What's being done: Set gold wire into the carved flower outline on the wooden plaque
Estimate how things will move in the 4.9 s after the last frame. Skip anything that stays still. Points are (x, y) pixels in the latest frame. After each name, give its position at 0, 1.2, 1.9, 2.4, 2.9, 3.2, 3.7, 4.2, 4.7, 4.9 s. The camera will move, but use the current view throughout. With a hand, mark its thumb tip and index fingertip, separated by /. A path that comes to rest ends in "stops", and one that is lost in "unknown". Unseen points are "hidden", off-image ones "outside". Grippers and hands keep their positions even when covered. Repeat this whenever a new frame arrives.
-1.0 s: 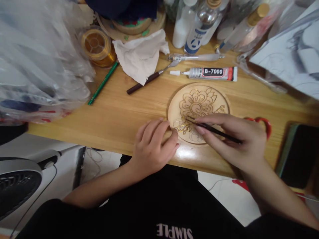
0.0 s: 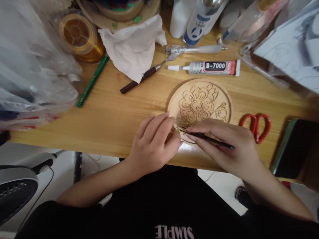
black tweezers: (205, 138) (202, 139) (200, 145) (198, 146) (197, 146) (197, 146) (198, 147) (194, 150) stops
left hand: (177, 137)/(177, 134) (175, 136)/(175, 135) (171, 135)/(176, 133) stops
right hand: (194, 139)/(188, 135) (189, 138)/(186, 134) (187, 141)/(184, 133) (184, 142)/(186, 134) (182, 141)/(185, 134) (184, 140)/(185, 134) (183, 142)/(186, 134) (182, 140)/(182, 136) stops

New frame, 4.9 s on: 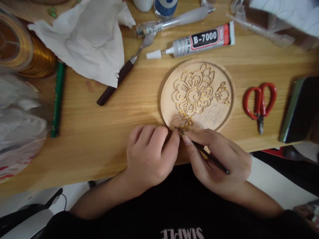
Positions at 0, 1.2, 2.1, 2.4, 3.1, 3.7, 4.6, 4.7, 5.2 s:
black tweezers: (203, 151) (231, 146) (205, 141) (204, 142) (205, 142) (205, 143) (201, 159) stops
left hand: (174, 137)/(177, 133) (174, 138)/(179, 135) (160, 132)/(175, 129) (162, 134)/(177, 133) (165, 132)/(176, 133) (164, 133)/(175, 133) (170, 133)/(172, 132) stops
right hand: (187, 142)/(184, 140) (206, 137)/(214, 129) (194, 133)/(192, 131) (194, 133)/(193, 132) (194, 134)/(192, 136) (193, 134)/(192, 136) (186, 141)/(193, 134) (185, 140)/(192, 133) (186, 140)/(194, 131)

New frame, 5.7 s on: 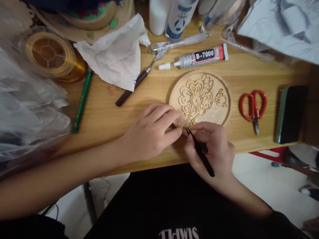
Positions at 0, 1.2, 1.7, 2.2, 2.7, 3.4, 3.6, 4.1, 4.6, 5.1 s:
black tweezers: (200, 152) (211, 142) (206, 146) (202, 148) (206, 146) (229, 144) (230, 141) (211, 139) (214, 141) (222, 147)
left hand: (177, 131)/(176, 131) (178, 131)/(176, 130) (178, 132)/(177, 130) (178, 131)/(178, 129) (178, 131)/(176, 130) (170, 129)/(182, 128) (170, 131)/(182, 129) (175, 131)/(181, 129) (170, 130)/(184, 127) (172, 136)/(183, 130)
right hand: (189, 137)/(192, 129) (195, 134)/(197, 129) (190, 136)/(196, 128) (190, 136)/(189, 127) (193, 135)/(191, 130) (208, 133)/(210, 128) (211, 135)/(209, 130) (200, 137)/(195, 126) (202, 137)/(199, 126) (202, 140)/(209, 129)

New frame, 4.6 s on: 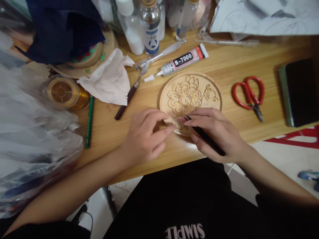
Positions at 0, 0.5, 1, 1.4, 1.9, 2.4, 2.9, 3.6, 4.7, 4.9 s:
black tweezers: (205, 136) (214, 142) (202, 140) (202, 138) (203, 139) (203, 138) (204, 135) (205, 136) (208, 136) (208, 137)
left hand: (164, 133)/(176, 128) (168, 139)/(177, 131) (168, 137)/(177, 130) (168, 134)/(176, 130) stops
right hand: (195, 135)/(186, 125) (195, 137)/(197, 126) (188, 135)/(185, 132) (188, 135)/(186, 131) (189, 137)/(184, 131) (189, 136)/(183, 130) (191, 135)/(184, 130) (192, 135)/(185, 131) stops

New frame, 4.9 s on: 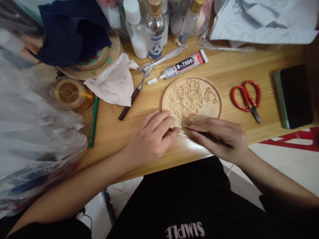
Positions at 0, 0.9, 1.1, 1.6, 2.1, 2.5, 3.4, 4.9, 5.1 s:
black tweezers: (209, 137) (207, 138) (206, 138) (210, 132) (230, 131) (220, 167) (207, 158) (194, 138) (192, 138)
round wooden plaque with flower design: (191, 106) (191, 106) (191, 106) (191, 106) (191, 109) (194, 120) stops
left hand: (172, 134)/(177, 131) (172, 134)/(175, 131) (172, 134)/(176, 130) (171, 134)/(176, 131) (170, 137)/(178, 132) (162, 131)/(169, 125) (168, 132)/(174, 122) (166, 135)/(172, 119) (166, 135)/(172, 119)
right hand: (193, 135)/(189, 131) (194, 135)/(186, 136) (194, 136)/(185, 135) (197, 134)/(188, 131) (216, 127)/(215, 118) (208, 153)/(206, 147) (197, 148)/(197, 144) (182, 129)/(184, 120) (180, 129)/(182, 121)

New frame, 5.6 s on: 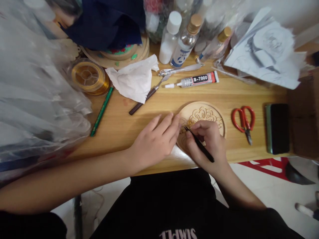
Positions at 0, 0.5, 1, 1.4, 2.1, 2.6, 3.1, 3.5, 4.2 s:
right hand: (189, 134)/(193, 129) (190, 134)/(190, 134) (190, 133)/(194, 133) (188, 134)/(192, 134) (188, 134)/(190, 131) (189, 134)/(188, 136) (188, 136)/(189, 139) (190, 136)/(194, 130) (190, 137)/(188, 134)

